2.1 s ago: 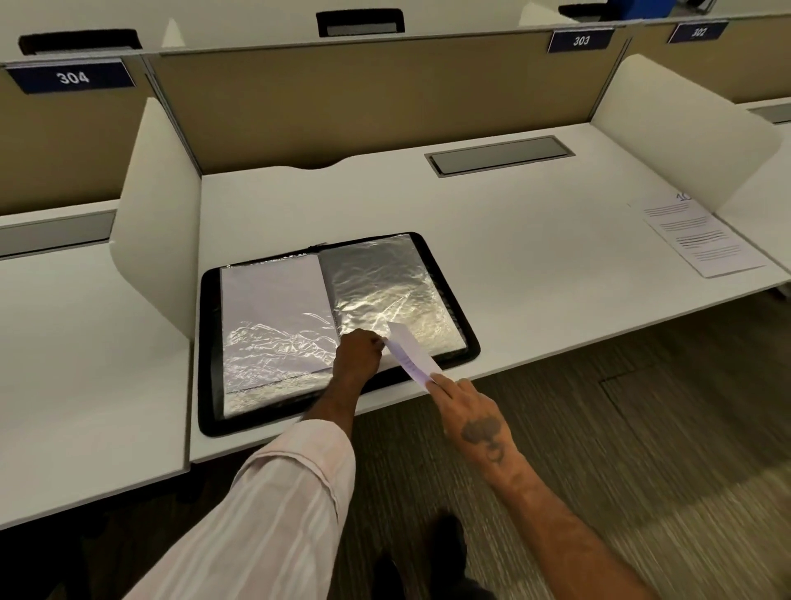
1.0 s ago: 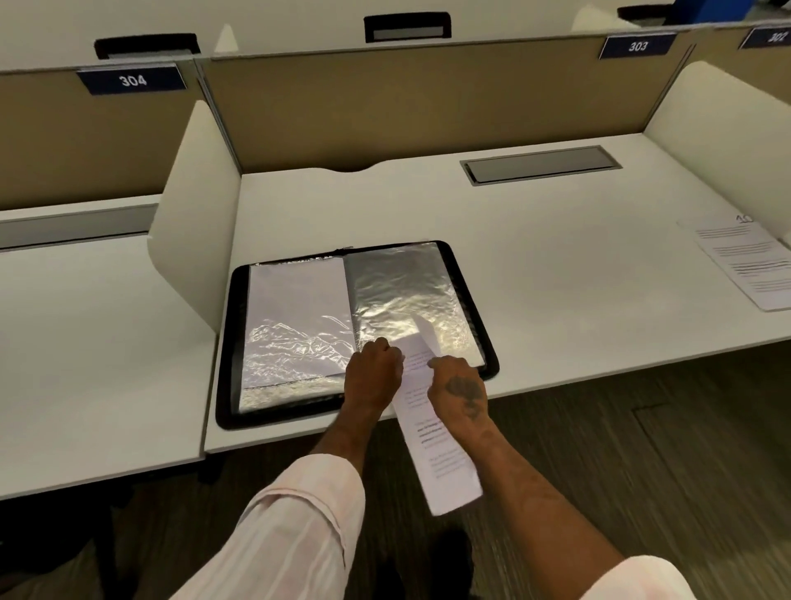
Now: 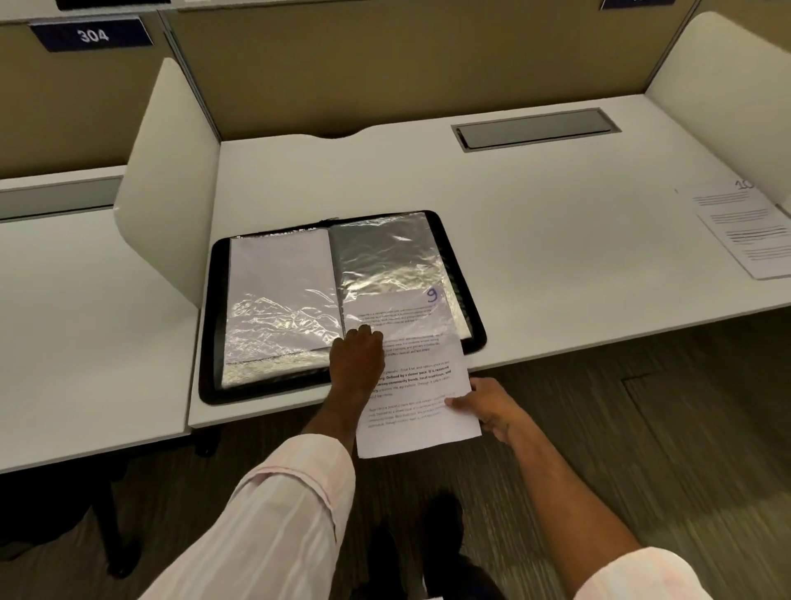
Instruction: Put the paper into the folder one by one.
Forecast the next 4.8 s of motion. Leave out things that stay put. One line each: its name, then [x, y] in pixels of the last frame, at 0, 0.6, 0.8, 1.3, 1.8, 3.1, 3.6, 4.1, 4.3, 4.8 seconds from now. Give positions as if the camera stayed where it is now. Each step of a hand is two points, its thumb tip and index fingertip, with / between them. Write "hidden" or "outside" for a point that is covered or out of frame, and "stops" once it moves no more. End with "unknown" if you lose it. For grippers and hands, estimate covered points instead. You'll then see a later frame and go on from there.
printed sheet numbered 9: [410, 369] [404, 340] [400, 333] [393, 298] [390, 288] [376, 261] [298, 278] [278, 293] stops
left hand: [374, 347]/[372, 348] [373, 360]/[371, 357] [374, 361]/[372, 357] [373, 356]/[372, 355] [376, 352]/[376, 346] [411, 327]/[390, 294] [267, 318]/[254, 288] [235, 376]/[240, 374] [252, 373]/[238, 354] [321, 310]/[289, 265]
right hand: [445, 404]/[445, 390] [438, 391]/[443, 381] [442, 382]/[442, 371] [437, 336]/[437, 328] [439, 319]/[448, 306] [410, 299]/[413, 261] [329, 320]/[332, 292] [319, 384]/[333, 343] [317, 379]/[332, 338] [356, 313]/[376, 267]

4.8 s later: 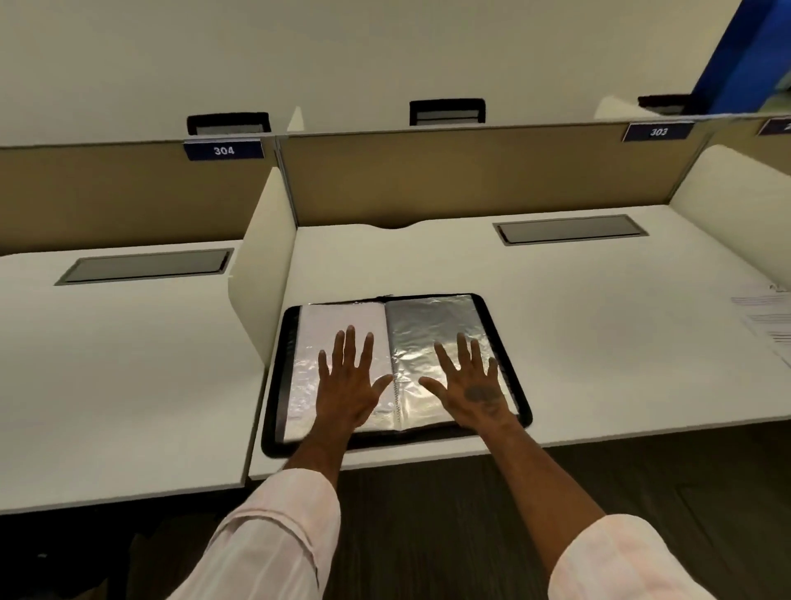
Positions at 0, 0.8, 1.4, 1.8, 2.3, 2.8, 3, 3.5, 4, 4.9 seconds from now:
printed sheet numbered 10: [770, 322] [770, 322] [770, 322] [770, 322] [770, 322] [788, 337] [788, 339] outside [787, 335] [693, 361]
left hand: [391, 373]/[366, 332] [641, 361]/[604, 316] [732, 331]/[695, 296] [758, 306]/[723, 279] outside/[741, 290] outside/[758, 326] outside/[763, 325] outside/[764, 321] outside/[760, 324] [694, 359]/[686, 366]
right hand: [425, 378]/[439, 339] [688, 373]/[691, 334] [780, 346]/[780, 323] outside outside outside outside outside outside [740, 337]/[739, 347]

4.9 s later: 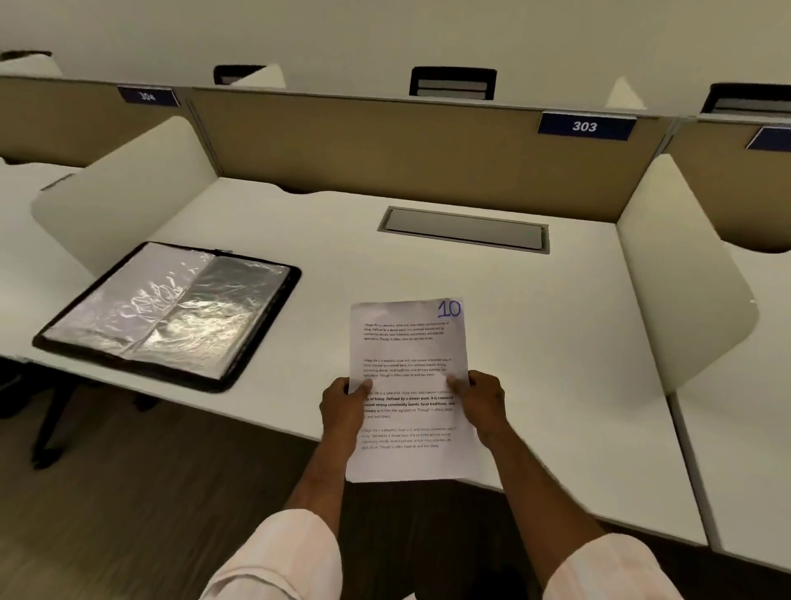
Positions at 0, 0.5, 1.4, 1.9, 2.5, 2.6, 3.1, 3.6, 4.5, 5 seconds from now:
printed sheet numbered 10: [410, 388] [274, 391] [199, 310] [156, 285] [121, 302] [119, 312] [116, 334] [119, 353] [133, 365] [86, 349]
left hand: [369, 380]/[366, 385] [236, 393]/[229, 402] [174, 311]/[166, 317] [164, 287]/[163, 292] [124, 288]/[158, 306] [125, 299]/[158, 316] [121, 327]/[137, 326] [146, 362]/[156, 352] [156, 343]/[150, 345] [157, 342]/[162, 346]
right hand: [450, 376]/[451, 387] [318, 370]/[318, 381] [230, 301]/[240, 277] [157, 266]/[154, 290] [137, 285]/[130, 296] [129, 294]/[126, 306] [129, 317]/[146, 322] [131, 335]/[153, 329] [145, 351]/[165, 345] [85, 379]/[93, 353]

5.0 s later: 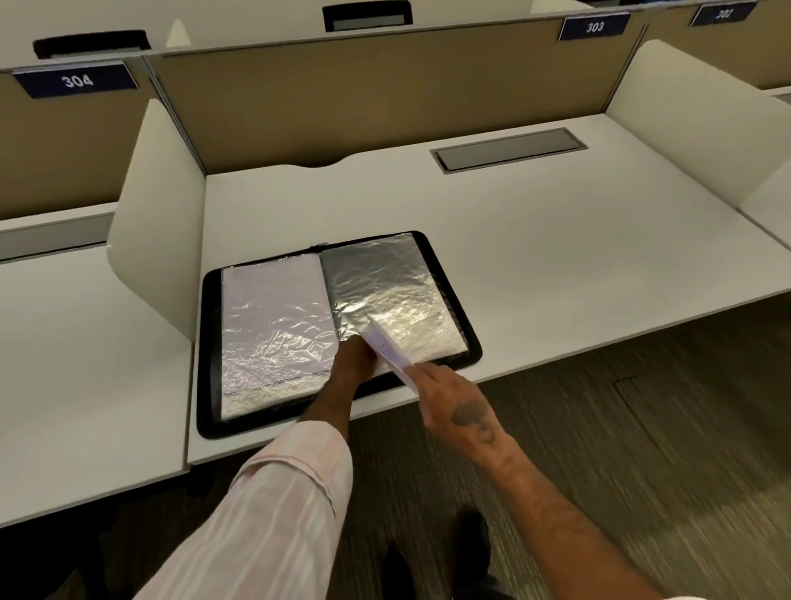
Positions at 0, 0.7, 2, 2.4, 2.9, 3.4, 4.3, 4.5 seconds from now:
printed sheet numbered 10: [405, 364] [468, 404] [411, 397] [412, 384] [397, 355] [394, 341] [383, 308] [383, 305]
left hand: [375, 350]/[375, 354] [374, 343]/[376, 360] [379, 369]/[378, 372] [372, 370]/[371, 375] [372, 367]/[371, 371] [377, 366]/[374, 368] [380, 361]/[376, 359] [393, 362]/[381, 354]
right hand: [420, 395]/[405, 367] [444, 419]/[443, 400] [440, 365]/[450, 361] [434, 381]/[446, 368] [433, 376]/[437, 369] [434, 374]/[436, 366] [422, 324]/[436, 319] [424, 324]/[440, 319]

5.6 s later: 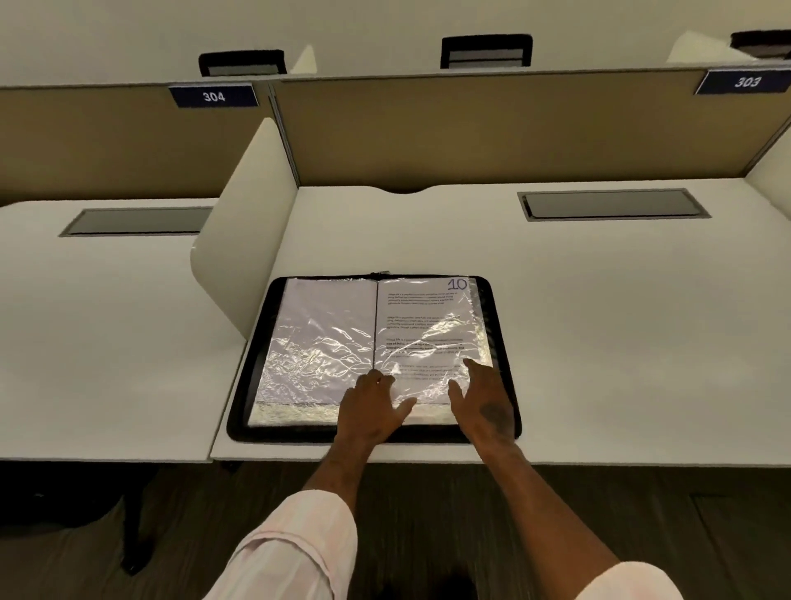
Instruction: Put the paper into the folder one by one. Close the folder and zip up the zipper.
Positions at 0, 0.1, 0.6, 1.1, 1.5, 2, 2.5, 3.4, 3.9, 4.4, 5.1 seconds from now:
black zippered document folder: [374, 354] [374, 354] [374, 354] [374, 354] [374, 354] [374, 354] [374, 354] [373, 357] [367, 351] [437, 341] [438, 358]
left hand: [414, 398]/[392, 376] [384, 387]/[359, 364] [315, 372]/[267, 355] [304, 365]/[276, 351] [386, 337]/[366, 318] [464, 373]/[449, 354] [435, 374]/[410, 342] [275, 361]/[242, 359] [309, 257]/[303, 285] [445, 331]/[423, 314] [434, 366]/[416, 340]
right hand: [451, 380]/[468, 358] [415, 380]/[431, 351] [335, 388]/[357, 354] [333, 386]/[357, 358] [390, 283]/[394, 300] [467, 353]/[474, 328] [448, 368]/[448, 359] [386, 384]/[385, 357] [381, 314]/[390, 312] [470, 271]/[491, 258] [457, 347]/[473, 334]

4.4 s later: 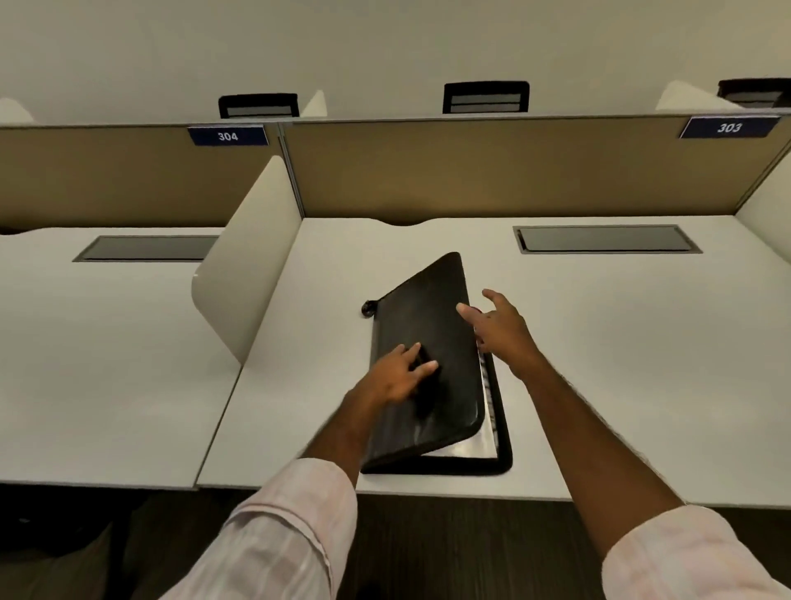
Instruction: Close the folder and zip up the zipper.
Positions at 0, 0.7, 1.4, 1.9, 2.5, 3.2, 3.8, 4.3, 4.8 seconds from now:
black zippered document folder: [430, 371] [434, 388] [434, 388] [437, 386] [435, 395] [428, 401] [432, 320] [397, 211] [374, 189]
left hand: [435, 362]/[416, 344] [426, 397]/[410, 369] [373, 306]/[367, 293] [364, 308]/[364, 306] [351, 304]/[357, 302] [380, 311]/[360, 336] [383, 273]/[378, 284] [335, 190]/[341, 202] [319, 189]/[321, 203]
right hand: [459, 303]/[481, 291] [450, 378]/[466, 365] [402, 295]/[392, 290] [387, 295]/[384, 298] [466, 299]/[459, 300] [487, 334]/[488, 339] [498, 256]/[501, 258] [502, 261]/[504, 265] [416, 294]/[423, 297]

